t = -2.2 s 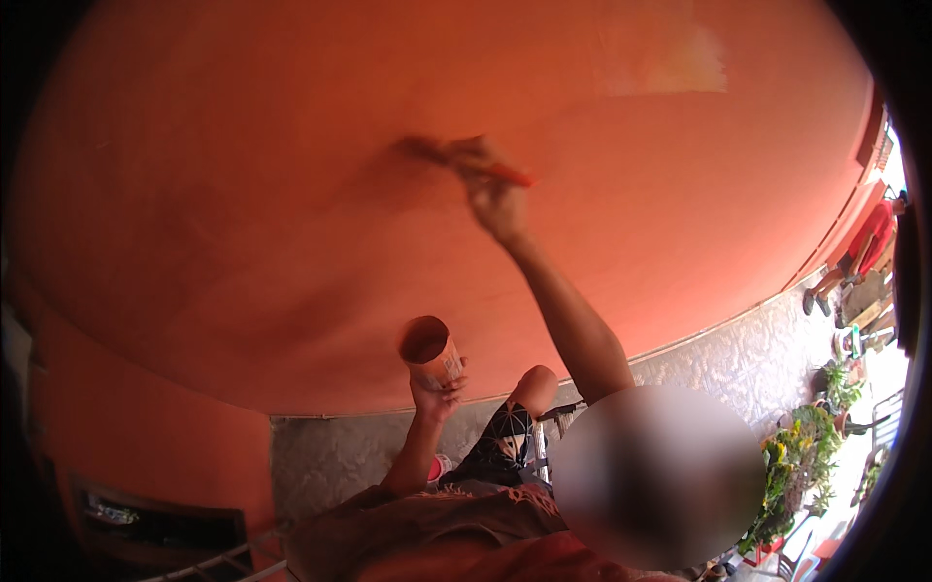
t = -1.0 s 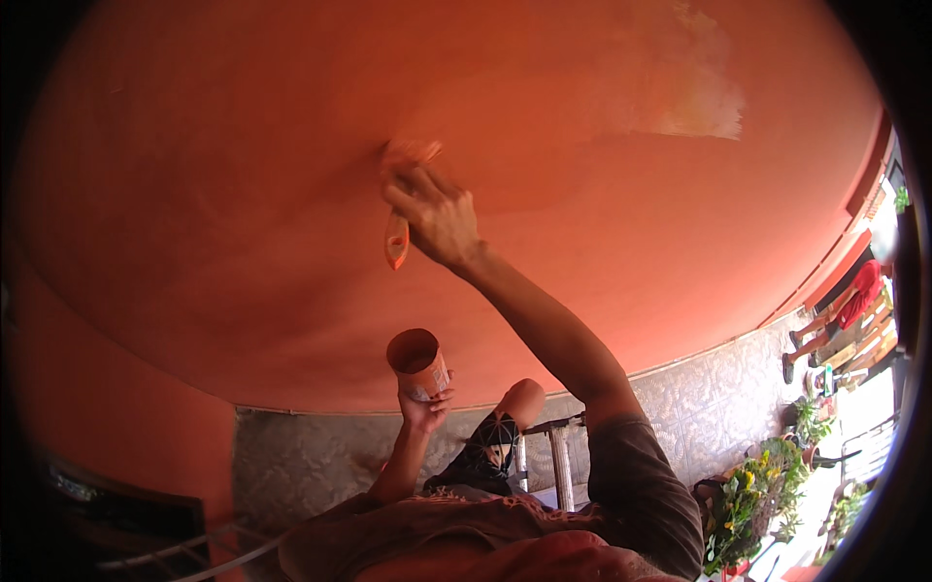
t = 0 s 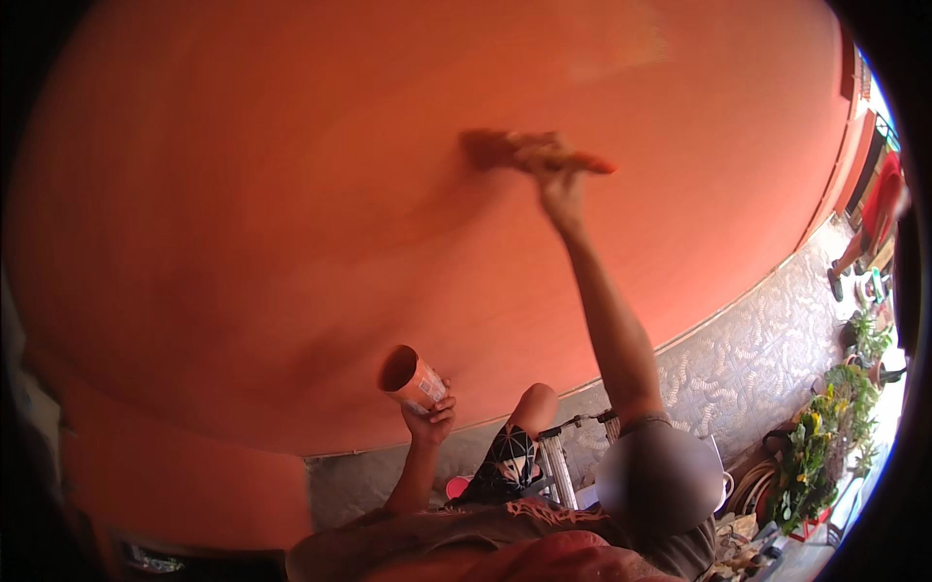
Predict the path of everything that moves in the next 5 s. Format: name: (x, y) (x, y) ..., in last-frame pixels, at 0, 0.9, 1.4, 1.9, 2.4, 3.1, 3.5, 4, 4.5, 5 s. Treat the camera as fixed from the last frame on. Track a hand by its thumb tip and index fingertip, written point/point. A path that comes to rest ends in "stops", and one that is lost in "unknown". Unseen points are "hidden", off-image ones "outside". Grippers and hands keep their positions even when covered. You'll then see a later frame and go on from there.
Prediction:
wooden paintbrush with orange tip: (537, 154) (654, 101) (515, 175) (645, 110) (713, 124) (673, 127) (476, 220) (454, 274) (457, 356) (443, 382)
orange paint cup with label: (412, 380) (419, 366) (433, 356) (441, 352) (438, 356) (421, 372) (415, 376) (436, 374) (474, 390) (465, 402)
left hand: (405, 388)/(435, 371) (415, 376)/(445, 358) (433, 365)/(462, 348) (440, 359)/(470, 346) (430, 364)/(464, 349) (404, 381)/(444, 368) (398, 390)/(435, 369) (407, 385)/(448, 367) (436, 380)/(481, 374) (424, 391)/(470, 382)
right hand: (526, 155)/(522, 151) (639, 87)/(640, 83) (520, 168)/(513, 160) (640, 115)/(644, 92) (695, 104)/(696, 102) (660, 117)/(663, 113) (473, 211)/(473, 201) (437, 270)/(446, 255) (444, 374)/(443, 355) (440, 393)/(439, 384)

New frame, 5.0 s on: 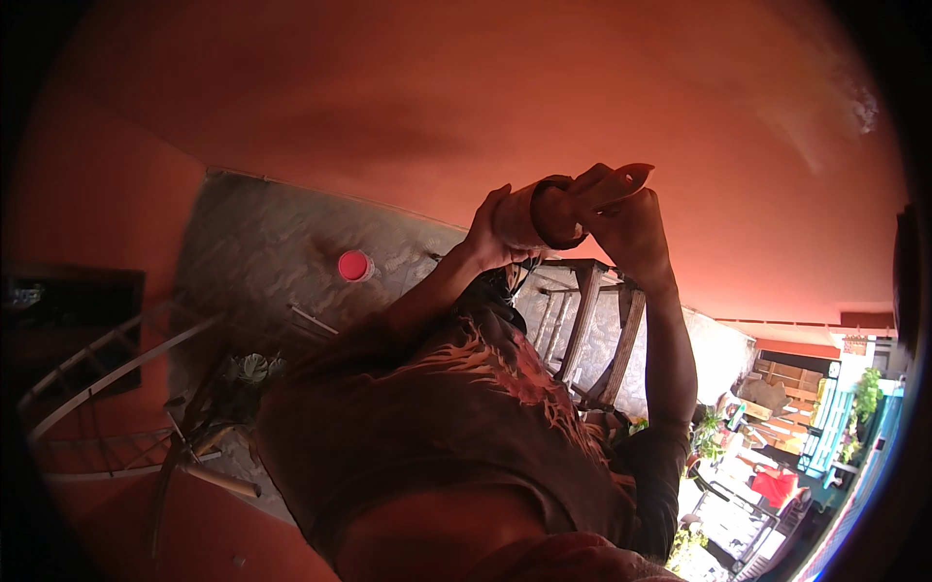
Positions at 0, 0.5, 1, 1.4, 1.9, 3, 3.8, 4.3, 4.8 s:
wooden paintbrush with orange tip: (587, 201) (562, 178) (589, 174) (555, 189) (566, 199) (607, 172) (611, 215) (637, 176) (613, 183)
orange paint cup with label: (533, 215) (518, 201) (531, 197) (538, 185) (545, 178) (560, 200) (565, 219) (544, 180) (548, 177)
left hand: (502, 181)/(546, 202) (482, 165)/(542, 173) (492, 163)/(546, 177) (508, 159)/(547, 174) (506, 158)/(555, 171) (535, 166)/(575, 193) (545, 174)/(576, 201) (516, 149)/(552, 175) (521, 149)/(558, 173)
right hand: (577, 207)/(579, 200) (538, 189)/(554, 181) (566, 177)/(580, 180) (554, 208)/(544, 184) (568, 207)/(562, 192) (611, 179)/(607, 162) (616, 226)/(614, 220) (652, 173)/(653, 178) (624, 192)/(618, 183)

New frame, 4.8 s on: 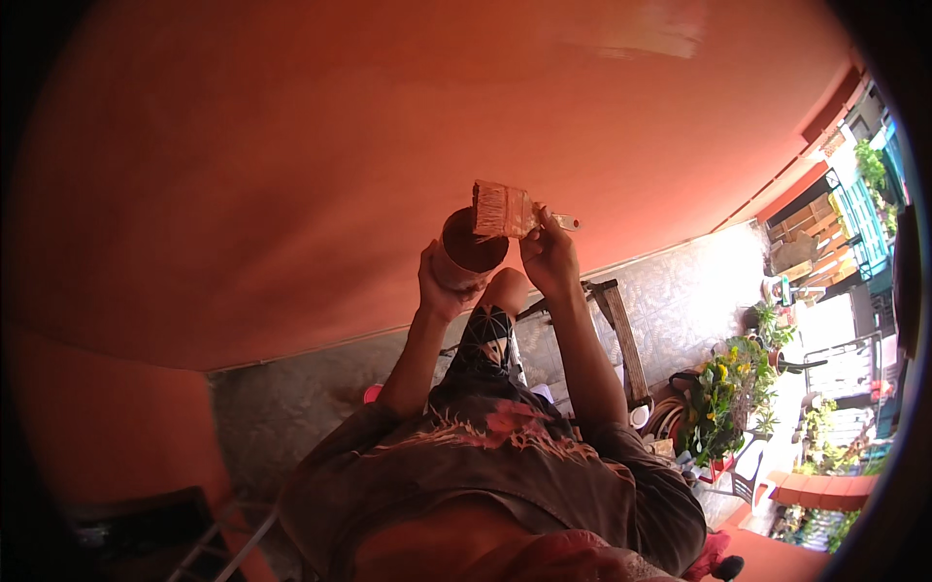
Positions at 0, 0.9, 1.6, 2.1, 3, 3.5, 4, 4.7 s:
wooden paintbrush with orange tip: (526, 215) (510, 136) (605, 140) (559, 131) (653, 148) (607, 122) (518, 142) (547, 123)
orange paint cup with label: (469, 249) (400, 252) (374, 262) (357, 262) (372, 255) (402, 240) (418, 234) (453, 218)
left hand: (430, 241)/(475, 239) (381, 250)/(418, 234) (362, 263)/(395, 248) (346, 264)/(381, 249) (367, 254)/(400, 239) (396, 243)/(429, 230) (414, 239)/(447, 226) (456, 229)/(480, 217)
right hand: (541, 216)/(530, 211) (512, 133)/(518, 123) (593, 128)/(595, 121) (546, 127)/(550, 120) (646, 132)/(647, 134) (601, 119)/(598, 110) (527, 128)/(519, 114) (550, 115)/(545, 102)

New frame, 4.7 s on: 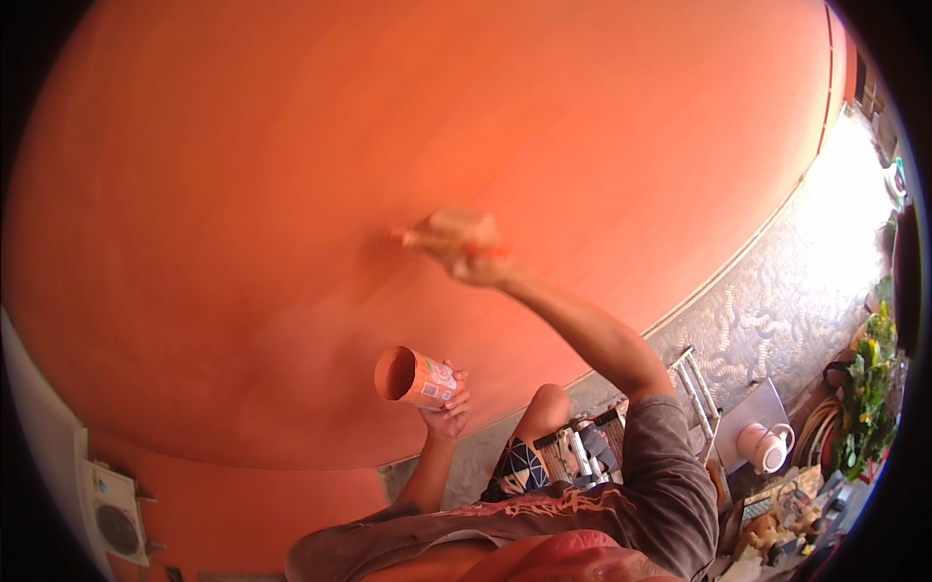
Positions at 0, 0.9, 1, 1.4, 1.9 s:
wooden paintbrush with orange tip: (446, 244) (635, 79) (680, 61) (485, 164) (483, 178)
right hand: (444, 232)/(430, 222) (611, 71)/(610, 70) (647, 50)/(647, 49) (489, 162)/(485, 156) (490, 164)/(485, 157)

